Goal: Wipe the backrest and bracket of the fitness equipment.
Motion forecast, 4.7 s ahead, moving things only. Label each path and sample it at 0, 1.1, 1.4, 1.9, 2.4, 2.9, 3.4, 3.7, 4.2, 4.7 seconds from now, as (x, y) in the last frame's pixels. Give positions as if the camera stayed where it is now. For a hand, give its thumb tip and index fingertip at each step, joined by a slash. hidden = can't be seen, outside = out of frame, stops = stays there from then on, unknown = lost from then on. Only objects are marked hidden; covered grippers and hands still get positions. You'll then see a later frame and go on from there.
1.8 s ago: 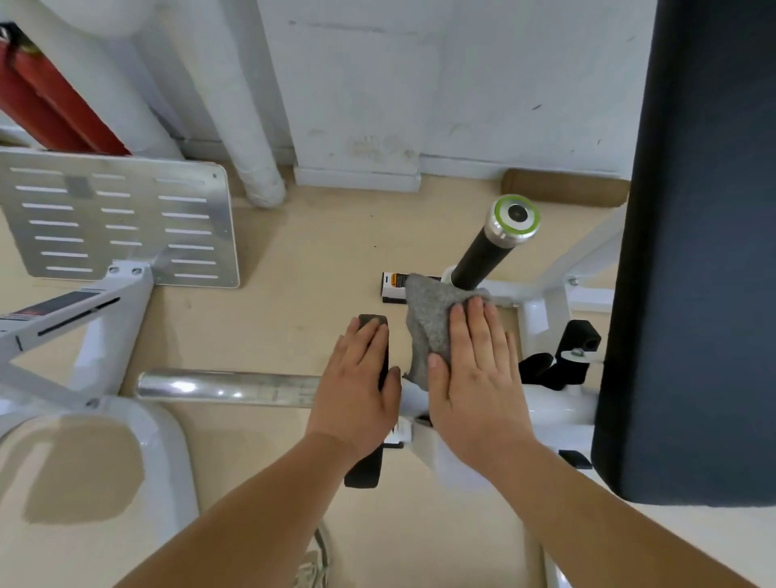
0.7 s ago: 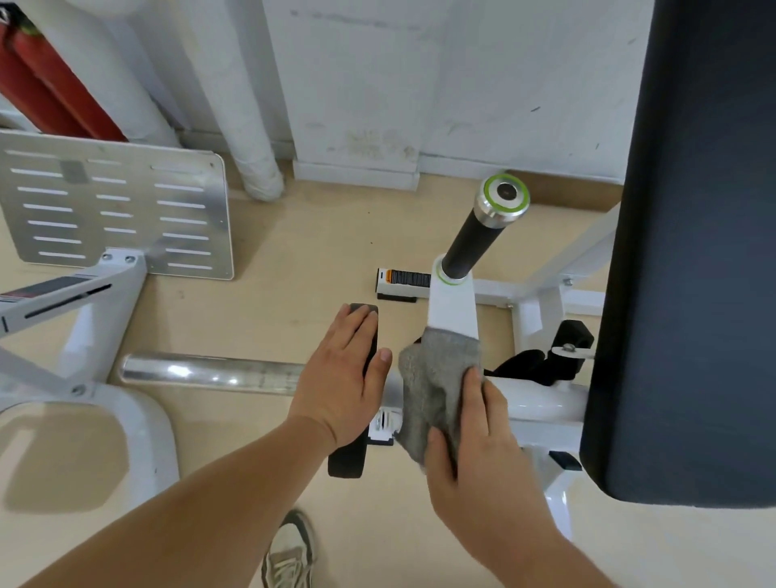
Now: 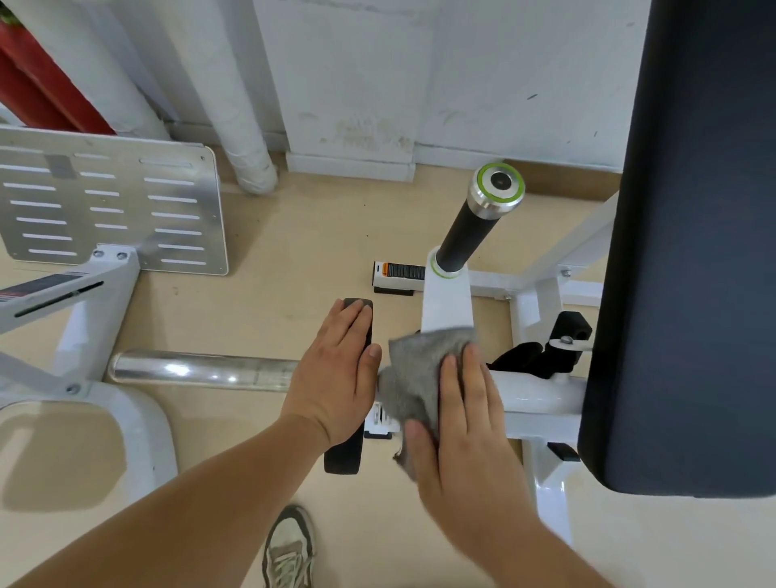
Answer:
gray cleaning cloth: (422, 382) (524, 388) (506, 389) (512, 392) (513, 390) (489, 384) (494, 380) (496, 382) (478, 420) (495, 495)
left hand: (371, 343)/(362, 306) (483, 355)/(437, 296) (487, 355)/(446, 291) (485, 354)/(446, 291) (483, 354)/(448, 291) (486, 354)/(446, 288) (488, 355)/(446, 288) (486, 354)/(445, 289) (477, 351)/(438, 293) (411, 488)/(391, 427)
right hand: (415, 417)/(450, 360) (522, 405)/(527, 368) (490, 390)/(484, 372) (498, 400)/(497, 371) (495, 403)/(497, 372) (462, 379)/(462, 378) (456, 403)/(458, 371) (477, 368)/(475, 372) (493, 434)/(483, 421) (517, 479)/(499, 498)

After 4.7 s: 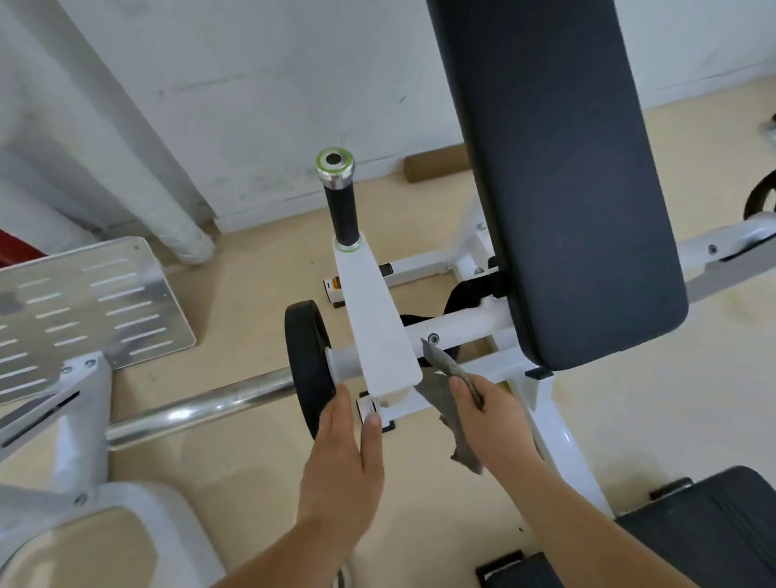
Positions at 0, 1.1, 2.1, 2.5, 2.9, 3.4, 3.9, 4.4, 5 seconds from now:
gray cleaning cloth: (449, 398) (436, 383) (473, 379) (469, 379) (503, 359) (481, 367) (498, 369) (473, 374) (458, 379)
left hand: (371, 409)/(347, 376) (407, 414)/(398, 430) (432, 430)/(419, 409) (433, 426)/(419, 407) (439, 437)/(437, 403) (411, 432)/(412, 419) (426, 416)/(429, 409) (422, 416)/(424, 407) (398, 432)/(402, 427)
right hand: (460, 378)/(453, 399) (431, 399)/(427, 372) (471, 393)/(471, 365) (454, 391)/(457, 366) (487, 367)/(498, 348) (460, 374)/(472, 354) (489, 376)/(491, 353) (456, 377)/(477, 360) (439, 372)/(481, 370)

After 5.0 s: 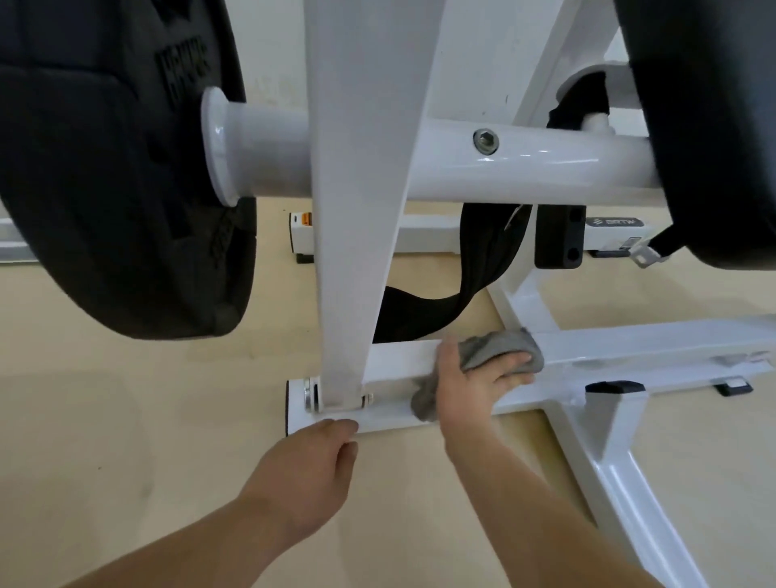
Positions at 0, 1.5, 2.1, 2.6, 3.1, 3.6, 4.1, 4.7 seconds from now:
gray cleaning cloth: (479, 360) (486, 413) (476, 422) (504, 417) (478, 413) (376, 415) (312, 505) (296, 404)
left hand: (350, 437)/(359, 434) (336, 452)/(339, 444) (362, 448)/(366, 419) (353, 451)/(353, 439) (322, 461)/(325, 442) (320, 468)/(333, 475) (314, 450)/(321, 467) (297, 429)/(295, 378)
right hand: (448, 337)/(522, 353) (432, 403)/(450, 371) (429, 421)/(435, 382) (507, 393)/(521, 397) (470, 412)/(493, 423) (353, 420)/(363, 424) (370, 421)/(361, 442) (373, 391)/(378, 356)

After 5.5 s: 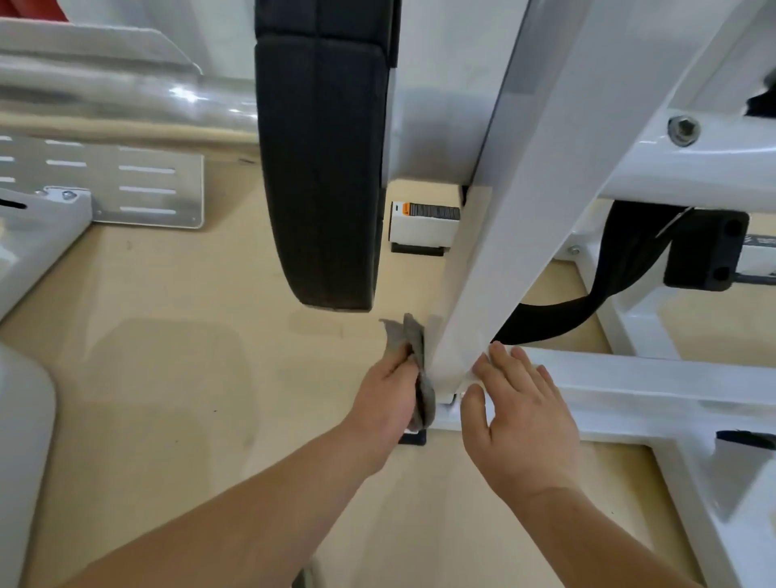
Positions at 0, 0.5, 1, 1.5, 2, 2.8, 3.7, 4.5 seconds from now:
gray cleaning cloth: (412, 366) (436, 363) (515, 263) outside (624, 182) outside hidden hidden
left hand: (407, 350)/(426, 335) (426, 301)/(450, 344) (467, 164)/(507, 226) outside (488, 28)/(562, 110) outside unknown
right hand: (478, 387)/(476, 365) (507, 372)/(497, 334) (645, 226)/(627, 139) outside unknown

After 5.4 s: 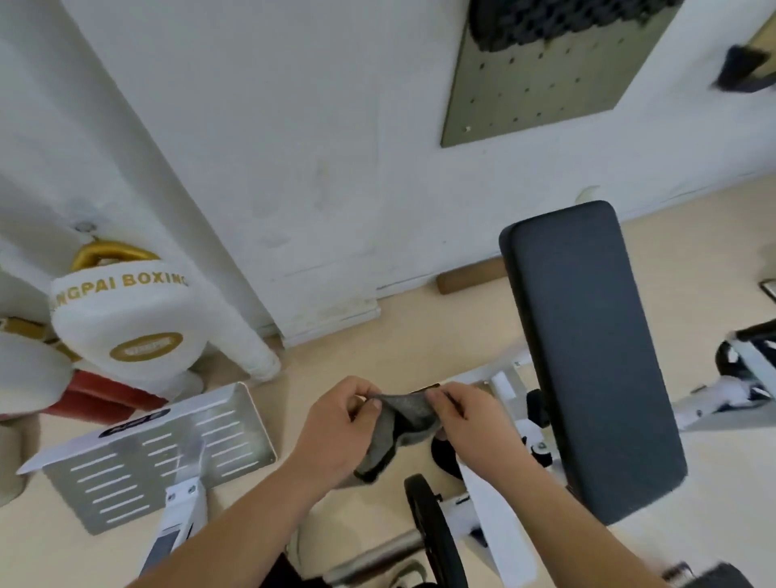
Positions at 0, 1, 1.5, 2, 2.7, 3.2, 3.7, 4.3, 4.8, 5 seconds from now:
gray cleaning cloth: (394, 427) (515, 493) (550, 491) (581, 415) (521, 486) (528, 495) (519, 496) (509, 475) (514, 478) (520, 483)
left hand: (375, 399)/(383, 402) (535, 470)/(538, 483) (568, 472)/(576, 483) (587, 413)/(594, 415) (531, 481)/(532, 478) (543, 492)/(530, 477) (525, 507)/(529, 476) (490, 499)/(521, 495) (485, 501)/(519, 502) (501, 514)/(533, 522)
right hand: (432, 391)/(427, 408) (559, 504)/(531, 513) (596, 512)/(591, 509) (545, 541)/(545, 548) (540, 546)/(542, 563) (535, 549)/(536, 557) stops

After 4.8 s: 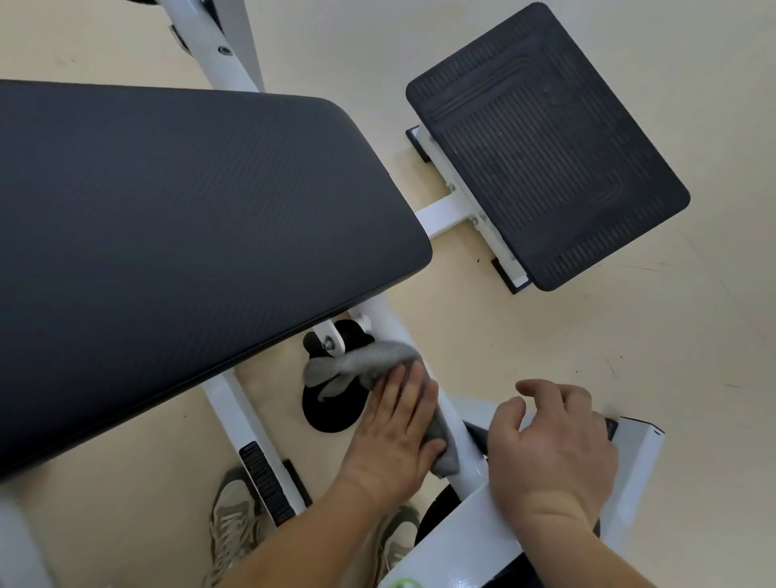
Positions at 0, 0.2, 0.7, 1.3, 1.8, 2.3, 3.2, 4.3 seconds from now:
gray cleaning cloth: (388, 382) (395, 375) (385, 392) (412, 420) (412, 411) (429, 414) (379, 424) (309, 486)
left hand: (436, 439)/(425, 377) (453, 416)/(448, 356) (449, 439)/(420, 376) (457, 438)/(398, 385) (436, 411)/(382, 378) (428, 400)/(398, 387) (390, 462)/(385, 458) (313, 506)/(321, 483)
right hand: (522, 403)/(518, 388) (520, 403)/(518, 388) (521, 404)/(519, 389) (522, 403)/(518, 388) (524, 404)/(518, 388) (523, 404)/(520, 388) (514, 394)/(523, 384) (284, 574)/(307, 529)

